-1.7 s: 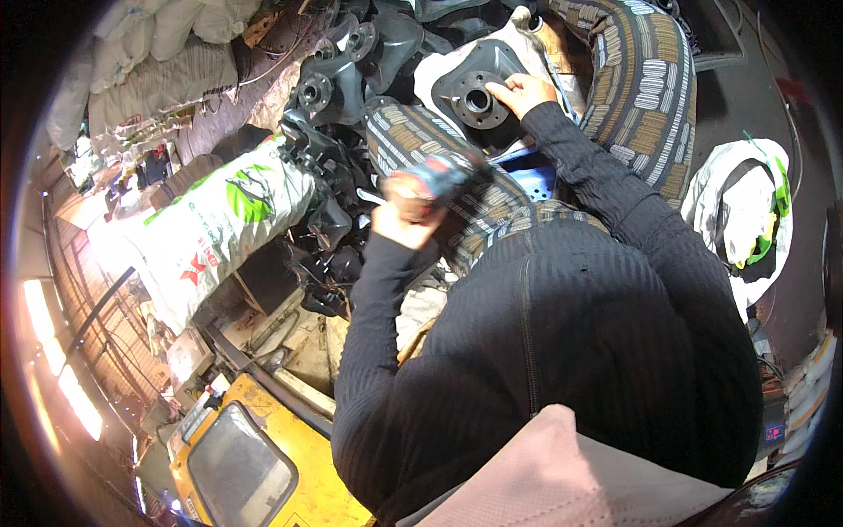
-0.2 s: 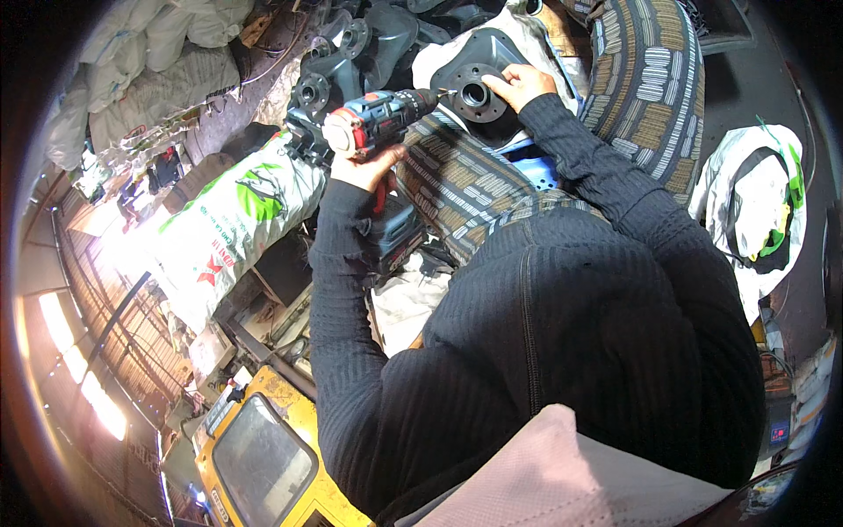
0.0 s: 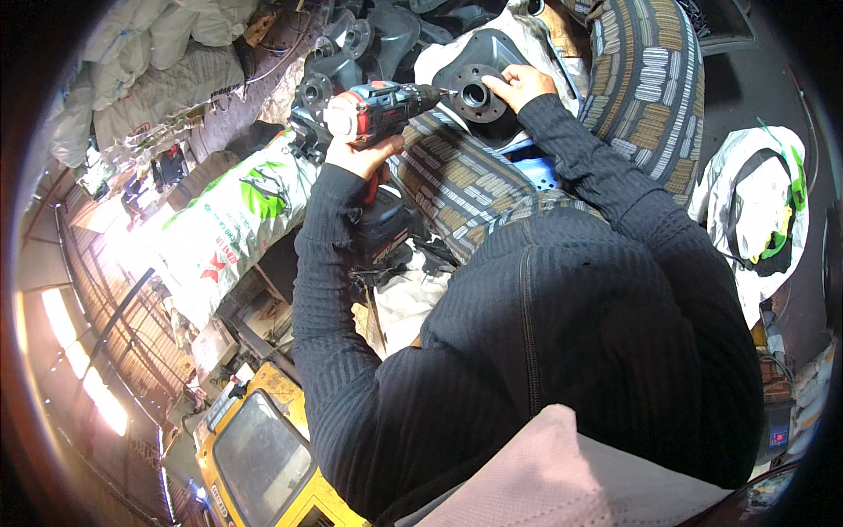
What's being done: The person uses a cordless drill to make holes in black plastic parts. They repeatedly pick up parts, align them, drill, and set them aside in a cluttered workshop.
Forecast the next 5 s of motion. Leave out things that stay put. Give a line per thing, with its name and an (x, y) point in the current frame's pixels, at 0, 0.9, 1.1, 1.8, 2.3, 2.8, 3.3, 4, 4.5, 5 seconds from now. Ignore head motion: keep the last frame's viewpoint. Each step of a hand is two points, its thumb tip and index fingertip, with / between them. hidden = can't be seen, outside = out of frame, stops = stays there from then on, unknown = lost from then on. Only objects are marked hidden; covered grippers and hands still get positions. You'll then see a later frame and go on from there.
blue and red cordless drill: (374, 116) (396, 122) (404, 123) (421, 171) (404, 165) (398, 180) (390, 182) (408, 160) (428, 157) (434, 158)
handful of small screws: hidden hidden hidden (531, 98) (519, 126) (506, 143) hidden hidden hidden hidden
left hand: (401, 145)/(394, 133) (404, 151)/(391, 122) (408, 148)/(400, 124) (446, 203)/(436, 172) (430, 193)/(417, 169) (418, 214)/(410, 188) (414, 221)/(408, 198) (427, 191)/(409, 159) (433, 190)/(425, 167) (435, 189)/(428, 162)
right hand: (485, 81)/(508, 84) (485, 87)/(508, 91) (488, 89)/(510, 92) (519, 73)/(490, 72) (494, 110)/(473, 87) (503, 147)/(465, 119) (499, 139)/(465, 110) (504, 74)/(503, 75) (494, 84)/(499, 90) (492, 87)/(497, 95)

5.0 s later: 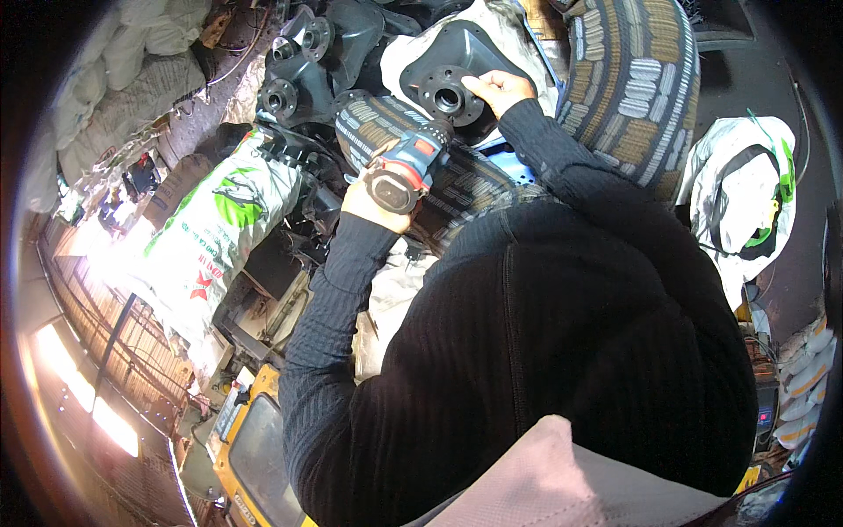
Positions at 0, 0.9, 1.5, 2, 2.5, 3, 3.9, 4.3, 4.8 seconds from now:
blue and red cordless drill: (408, 166) (408, 189) (404, 188) (428, 209) (416, 171) (407, 170) (425, 165) (418, 144) (426, 147)
handful of small screws: hidden (504, 105) (493, 125) (493, 128) (485, 122) (481, 128) hidden hidden hidden
left hand: (412, 199)/(403, 170) (437, 223)/(427, 196) (434, 220)/(404, 189) (429, 231)/(420, 188) (435, 195)/(413, 158) (421, 198)/(409, 163) (428, 191)/(412, 161) (423, 184)/(407, 147) (427, 179)/(421, 140)
right hand: (466, 83)/(471, 89) (489, 81)/(465, 83) (469, 98)/(454, 107) (467, 101)/(451, 115) (469, 95)/(458, 105) (459, 103)/(451, 115) (471, 98)/(457, 106) (475, 81)/(474, 82) (468, 79)/(470, 87)

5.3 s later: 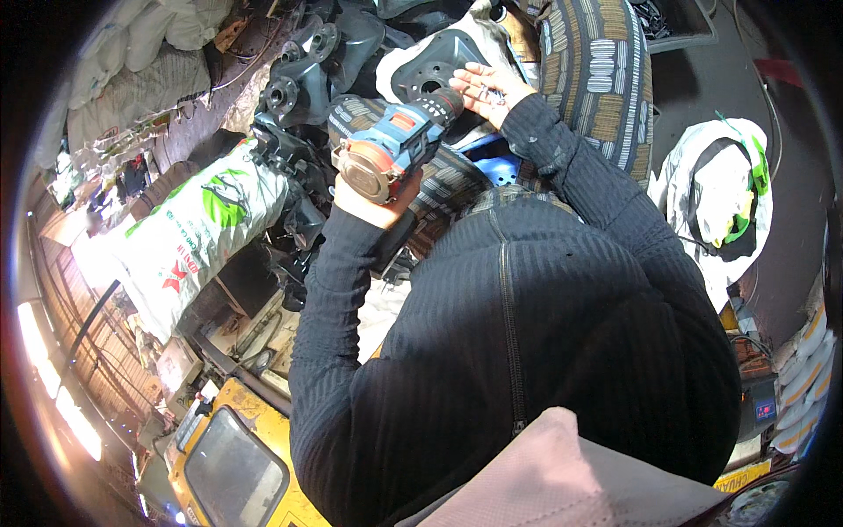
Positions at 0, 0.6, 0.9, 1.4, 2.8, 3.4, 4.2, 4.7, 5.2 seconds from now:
blue and red cordless drill: (394, 145) (393, 155) (403, 160) (368, 120) (440, 215) (423, 224) stops
black plastic flanged part: (436, 74) (436, 74) (436, 74) (444, 83) (413, 27) outside outside (407, 1) (407, 1)
black plastic flanged part: hidden hidden hidden hidden hidden hidden (483, 258) (445, 242) (448, 225)
left hand: (413, 182)/(392, 145) (411, 187)/(397, 149) (410, 183)/(403, 155) (387, 147)/(363, 117) (435, 231)/(424, 184) (421, 257)/(404, 254) (488, 265)/(471, 266) (453, 251)/(440, 254) (460, 239)/(446, 240)
right hand: (485, 73)/(472, 70) (476, 79)/(472, 76) (480, 79)/(465, 77) (467, 82)/(461, 84) (442, 10)/(450, 20) outside outside outside outside

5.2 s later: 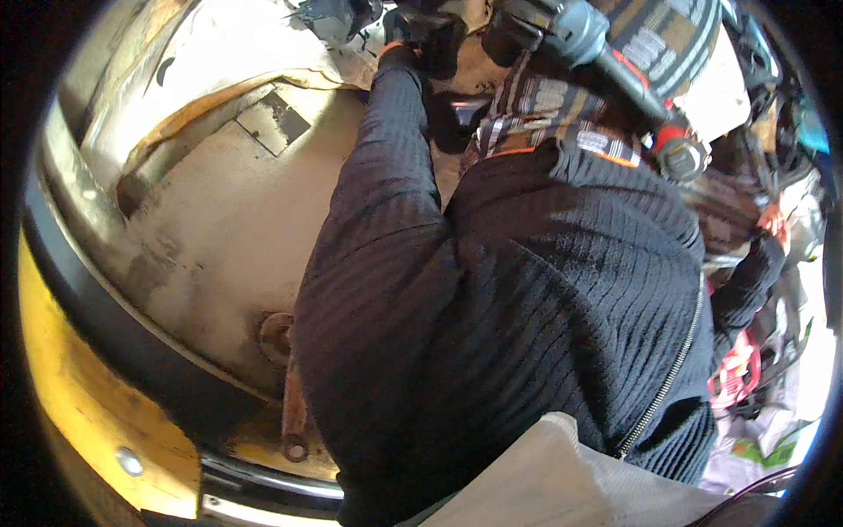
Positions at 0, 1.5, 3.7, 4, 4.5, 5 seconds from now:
blue and red cordless drill: (616, 72) (616, 72) (739, 69) (731, 102) (722, 110) (723, 32)
black plastic flanged part: (427, 33) (713, 94) (719, 85) (719, 85) (719, 85) (699, 69)
handful of small screws: hidden hidden (731, 146) (724, 129) (716, 124) hidden
left hand: (418, 55)/(399, 40) (701, 77)/(707, 74) (725, 121)/(755, 98) (716, 125)/(756, 127) (714, 133)/(745, 123) (712, 64)/(735, 53)
right hand: (781, 222)/(777, 197) (721, 157)/(719, 166) (741, 137)/(744, 122) (749, 120)/(738, 105) (742, 112)/(729, 98) (714, 100)/(698, 90)

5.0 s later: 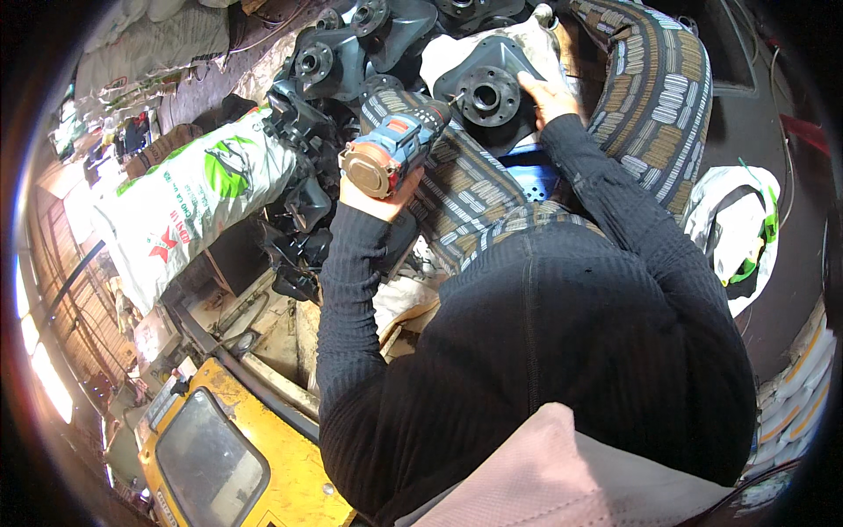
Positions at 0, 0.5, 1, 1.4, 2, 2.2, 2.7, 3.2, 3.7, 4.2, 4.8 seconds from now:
blue and red cordless drill: (391, 149) (383, 134) (388, 121) (392, 119) (402, 117) (400, 130) (445, 165) (431, 166) (429, 182) (408, 163) (426, 152)
handful of small screws: hidden hidden hidden hidden hidden hidden (541, 114) (538, 119) (529, 131) hidden hidden
left hand: (418, 174)/(405, 140) (399, 165)/(401, 129) (408, 156)/(397, 123) (402, 159)/(400, 121) (412, 154)/(399, 113) (419, 163)/(407, 129) (468, 201)/(466, 167) (452, 198)/(448, 167) (445, 200)/(451, 181) (421, 193)/(423, 160) (424, 193)/(419, 153)
right hand: (521, 82)/(521, 88) (494, 85)/(501, 91) (490, 85)/(497, 94) (497, 93)/(507, 98) (500, 90)/(509, 95) (528, 80)/(525, 80) (529, 91)/(513, 77) (523, 95)/(505, 83) (514, 114)/(491, 102) (522, 89)/(516, 89) (505, 94)/(505, 94)

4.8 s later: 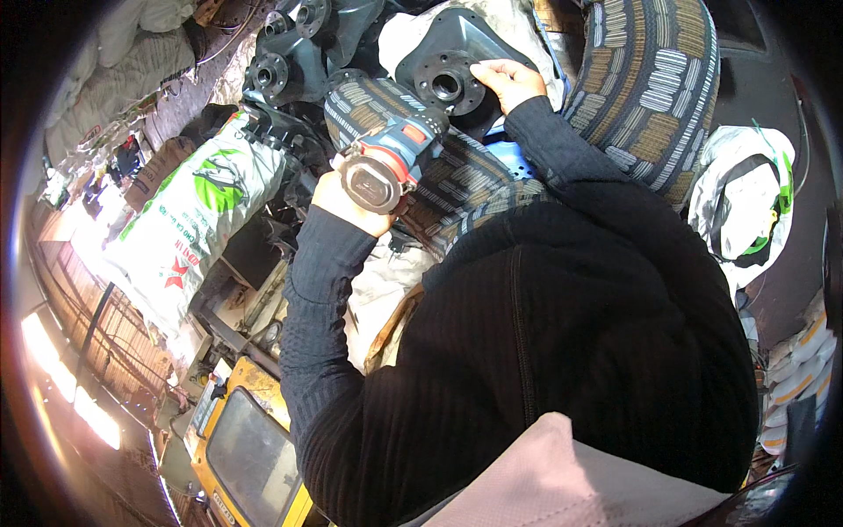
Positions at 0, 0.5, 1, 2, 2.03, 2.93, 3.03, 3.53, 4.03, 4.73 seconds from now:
blue and red cordless drill: (391, 158) (404, 157) (402, 176) (397, 153) (399, 150) (440, 148) (470, 139) (379, 148) (393, 132) (380, 122)
left hand: (397, 200)/(386, 160) (405, 193)/(400, 152) (424, 198)/(422, 170) (414, 185)/(409, 153) (414, 184)/(411, 152) (444, 176)/(430, 132) (456, 171)/(445, 123) (398, 171)/(395, 147) (410, 164)/(408, 128) (397, 161)/(387, 121)
right hand: (473, 70)/(475, 69) (471, 74)/(475, 75) (514, 68)/(494, 60) (505, 72)/(492, 70) (502, 75)/(490, 74) (476, 119)/(473, 113) (485, 127)/(480, 117) (473, 90)/(474, 74) (468, 88)/(462, 70) (468, 86)/(467, 76)

